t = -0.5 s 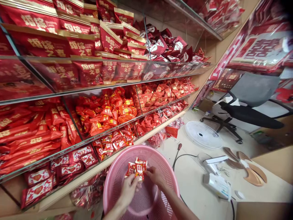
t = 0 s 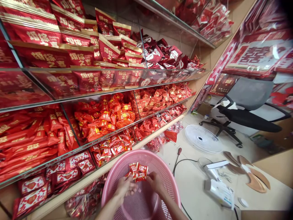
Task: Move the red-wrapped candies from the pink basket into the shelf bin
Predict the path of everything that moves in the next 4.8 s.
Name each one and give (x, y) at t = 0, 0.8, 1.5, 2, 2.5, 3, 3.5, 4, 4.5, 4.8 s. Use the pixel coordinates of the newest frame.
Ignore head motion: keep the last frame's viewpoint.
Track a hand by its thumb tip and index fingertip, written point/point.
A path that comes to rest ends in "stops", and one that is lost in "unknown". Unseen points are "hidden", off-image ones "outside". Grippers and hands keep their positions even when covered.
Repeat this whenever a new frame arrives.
small red-wrapped candy: hidden hidden (136, 172) (145, 182) (141, 176) stops
left hand: (135, 172)/(135, 180) (135, 174)/(135, 179) (137, 175)/(139, 174) (136, 176)/(137, 174) (135, 175)/(132, 173) (134, 180)/(133, 175) (132, 181)/(131, 177) (130, 172)/(131, 170) (125, 157)/(125, 155) (124, 157)/(124, 156)
right hand: (147, 176)/(148, 177) (127, 149)/(129, 155) (140, 181)/(140, 190) (148, 177)/(149, 181) (147, 165)/(148, 168) (145, 160)/(145, 160) (121, 147)/(116, 142) (124, 143)/(120, 143) (135, 144)/(134, 145) (136, 147)/(135, 148)

